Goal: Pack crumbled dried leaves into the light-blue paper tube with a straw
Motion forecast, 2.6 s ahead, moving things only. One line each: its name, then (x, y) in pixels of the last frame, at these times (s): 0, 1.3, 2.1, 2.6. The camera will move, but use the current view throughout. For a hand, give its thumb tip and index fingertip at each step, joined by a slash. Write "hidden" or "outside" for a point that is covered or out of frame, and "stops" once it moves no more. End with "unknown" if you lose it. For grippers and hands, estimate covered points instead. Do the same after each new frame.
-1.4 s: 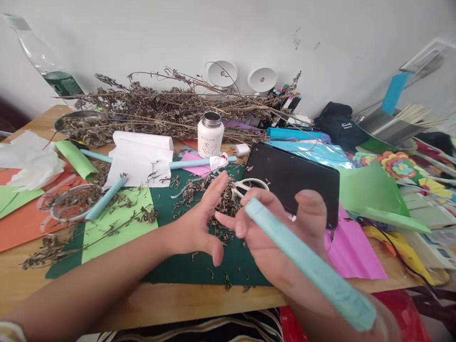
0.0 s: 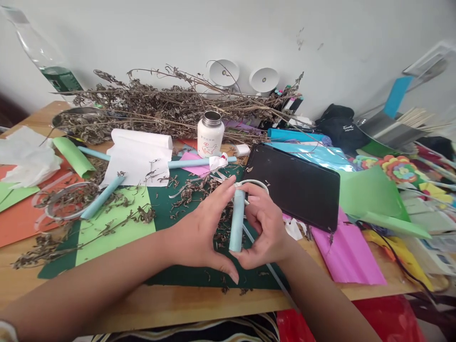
left hand: (237, 286)/(237, 183) (236, 268)/(240, 186) (225, 220)/(238, 208) (223, 227)/(238, 223)
right hand: (233, 249)/(249, 200) (232, 248)/(254, 217) (260, 213)/(253, 216) (240, 228)/(237, 205)

